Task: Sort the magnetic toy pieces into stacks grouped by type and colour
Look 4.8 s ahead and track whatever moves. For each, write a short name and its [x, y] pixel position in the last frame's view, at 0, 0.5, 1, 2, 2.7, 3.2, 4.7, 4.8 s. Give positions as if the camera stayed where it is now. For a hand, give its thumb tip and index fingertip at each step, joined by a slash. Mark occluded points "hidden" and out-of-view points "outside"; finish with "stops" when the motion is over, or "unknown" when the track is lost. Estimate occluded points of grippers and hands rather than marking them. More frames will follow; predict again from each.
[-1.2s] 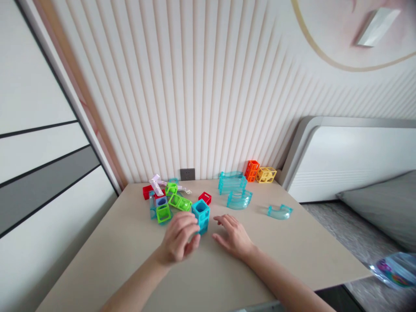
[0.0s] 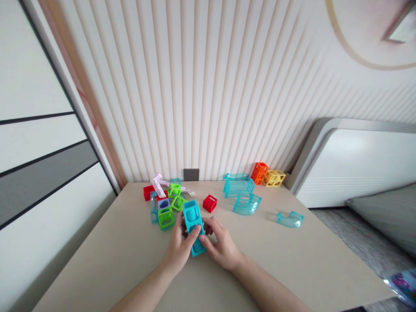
blue magnetic cube stack: [194, 227] [201, 221] [209, 213] [269, 183] stops
green magnetic cube: [174, 191] [174, 191] [174, 191] [174, 191] [174, 191] [174, 191] [191, 210] [188, 210]
green magnetic cube: [190, 209] [190, 209] [190, 209] [190, 209] [190, 209] [190, 209] [200, 223] [198, 221]
left hand: [198, 224]/[194, 212] [197, 226]/[190, 205] [194, 223]/[192, 205] [207, 230]/[215, 241] [208, 231]/[215, 241] [186, 221]/[190, 215] [192, 222]/[185, 203] [189, 219]/[184, 203]
right hand: [202, 238]/[199, 223] [208, 230]/[205, 218] [213, 227]/[216, 213] [264, 190]/[270, 189] [269, 187]/[280, 183] [188, 214]/[188, 198] [193, 229]/[197, 206] [191, 232]/[196, 205]

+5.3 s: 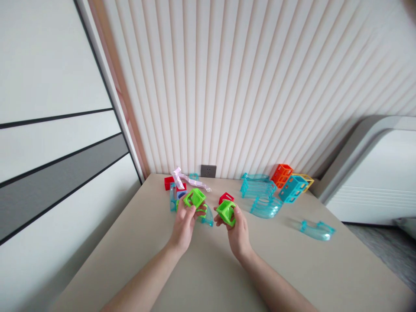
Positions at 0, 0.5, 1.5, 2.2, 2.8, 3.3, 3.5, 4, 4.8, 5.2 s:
green magnetic cube: [195, 199] [206, 205] [206, 212] [202, 216] [174, 206] [186, 208] [189, 208] [187, 208] [193, 210] [195, 211]
green magnetic cube: [227, 212] [218, 217] [222, 210] [219, 214] [188, 195] [201, 200] [202, 201] [200, 198] [206, 202] [208, 203]
green magnetic cube: [201, 211] [201, 211] [201, 211] [201, 211] [201, 211] [208, 214] [211, 215] [215, 206] [224, 207] [227, 208]
left hand: [196, 205]/[193, 194] [209, 212]/[203, 196] [212, 219]/[207, 202] [211, 220]/[204, 205] [179, 201]/[176, 196] [189, 204]/[186, 198] [192, 205]/[189, 199] [190, 202]/[188, 199] [196, 204]/[196, 200] [196, 204]/[198, 201]
right hand: [234, 207]/[222, 207] [219, 211]/[214, 203] [218, 216]/[225, 197] [211, 227]/[222, 199] [212, 218]/[210, 203] [200, 217]/[203, 205] [204, 217]/[204, 205] [212, 213]/[213, 197] [222, 204]/[216, 198] [230, 201]/[218, 202]

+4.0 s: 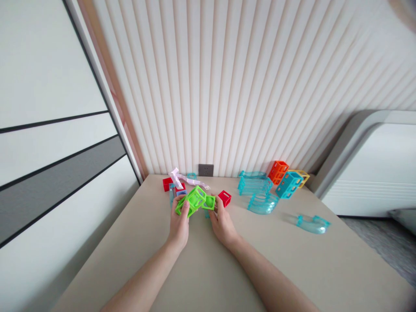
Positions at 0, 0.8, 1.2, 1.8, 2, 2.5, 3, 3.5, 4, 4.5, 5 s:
green magnetic cube: [185, 206] [190, 208] [192, 209] [191, 205] [197, 203] [198, 201] [197, 199] [160, 192] [155, 198] [167, 199] [171, 196]
green magnetic cube: [198, 197] [204, 201] [205, 201] [200, 195] [206, 192] [208, 190] [208, 190] [171, 183] [171, 185] [178, 188] [182, 187]
green magnetic cube: [209, 203] [217, 203] [220, 203] [208, 215] [210, 212] [209, 213] [207, 212] [171, 203] [167, 206] [178, 207] [181, 206]
green magnetic cube: [178, 207] [178, 207] [178, 207] [178, 207] [178, 207] [178, 207] [178, 207] [178, 207] [178, 207] [187, 203] [194, 198]
left hand: [188, 200]/[185, 197] [193, 202]/[193, 199] [193, 202]/[195, 199] [186, 198]/[189, 192] [196, 204]/[195, 191] [197, 206]/[194, 190] [197, 205]/[196, 195] [158, 192]/[166, 190] [153, 198]/[157, 192] [164, 197]/[172, 193] [167, 196]/[173, 193]
right hand: [210, 210]/[211, 196] [219, 202]/[214, 197] [226, 199]/[215, 200] [213, 217]/[209, 204] [215, 214]/[211, 204] [214, 213]/[210, 210] [212, 214]/[211, 203] [200, 230]/[195, 217] [176, 215]/[182, 193] [190, 203]/[196, 187] [202, 195]/[205, 184]

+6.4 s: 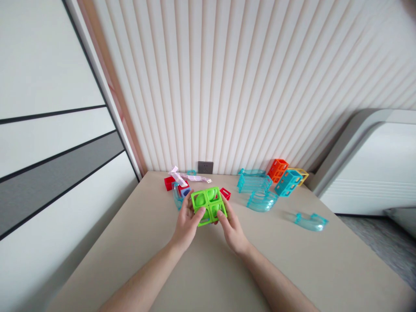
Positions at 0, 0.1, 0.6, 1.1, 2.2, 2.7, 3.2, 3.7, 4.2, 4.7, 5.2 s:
green magnetic cube: [200, 200] [198, 199] [203, 205] [204, 206] [208, 211] [202, 204] stops
green magnetic cube: [213, 195] [212, 195] [218, 205] [219, 205] [223, 214] [217, 203] [217, 200] [216, 206] stops
green magnetic cube: [203, 217] [201, 215] [203, 222] [203, 222] [206, 229] [201, 221] [204, 219] [199, 222] stops
green magnetic cube: [217, 211] [216, 211] [218, 222] [216, 223] [218, 233] [214, 222] [216, 218] [211, 221] stops
left hand: [202, 206]/[193, 190] [201, 204]/[195, 190] [212, 216]/[199, 191] [213, 218]/[199, 189] [214, 219]/[205, 194] [209, 210]/[197, 190] [205, 208]/[195, 190] [206, 216]/[195, 193] [205, 213]/[197, 193] [207, 211]/[199, 192] [212, 215]/[204, 195]
right hand: [219, 210]/[218, 193] [219, 211]/[218, 194] [220, 204]/[214, 199] [221, 205]/[214, 198] [224, 204]/[221, 204] [220, 206]/[220, 194] [216, 213]/[218, 192] [221, 218]/[218, 196] [220, 217]/[216, 196] [218, 210]/[213, 195] [218, 208]/[213, 197]

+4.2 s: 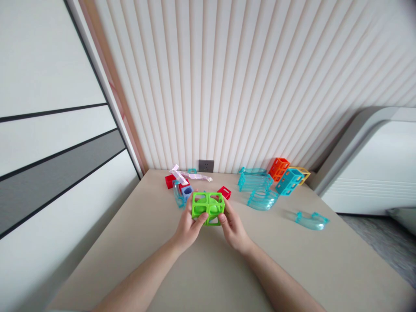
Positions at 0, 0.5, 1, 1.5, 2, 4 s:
green magnetic cube: [200, 202] [200, 201] [201, 202] [200, 201] [201, 202] [307, 186]
green magnetic cube: [216, 203] [215, 201] [216, 201] [215, 201] [216, 201] [322, 188]
green magnetic cube: [200, 218] [201, 218] [201, 218] [201, 218] [203, 219] [303, 194]
green magnetic cube: [214, 218] [215, 218] [215, 218] [215, 218] [217, 217] [315, 196]
left hand: [206, 211]/[197, 191] [208, 209]/[200, 191] [212, 213]/[205, 194] [212, 215]/[203, 192] [210, 211]/[202, 195] [219, 229]/[214, 202]
right hand: [220, 215]/[217, 195] [218, 208]/[213, 193] [219, 207]/[213, 195] [218, 209]/[211, 197] [221, 207]/[218, 193] [302, 190]/[323, 187]

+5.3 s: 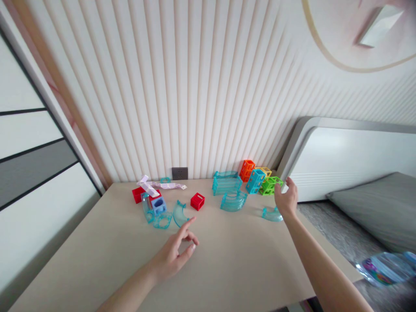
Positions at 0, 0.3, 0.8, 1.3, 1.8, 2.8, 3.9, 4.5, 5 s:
lilac and white snake puzzle: [154, 185] [154, 185] [154, 185] [154, 185] [155, 184] [168, 169] [203, 205] [198, 212] [192, 220]
left hand: [192, 245]/[194, 217] [190, 244]/[200, 229] [156, 209]/[157, 198] [149, 204]/[148, 201] [153, 184]/[145, 175] [152, 182]/[147, 179] [181, 220]/[188, 225] [179, 219]/[184, 228] [179, 222]/[178, 222]
right hand: [277, 183]/[286, 177] [207, 208]/[202, 199] [182, 223]/[179, 221] [184, 220]/[178, 217] [184, 221]/[178, 216] [191, 210]/[186, 206] [203, 202]/[207, 213] [192, 212]/[193, 195] [187, 221]/[188, 222]

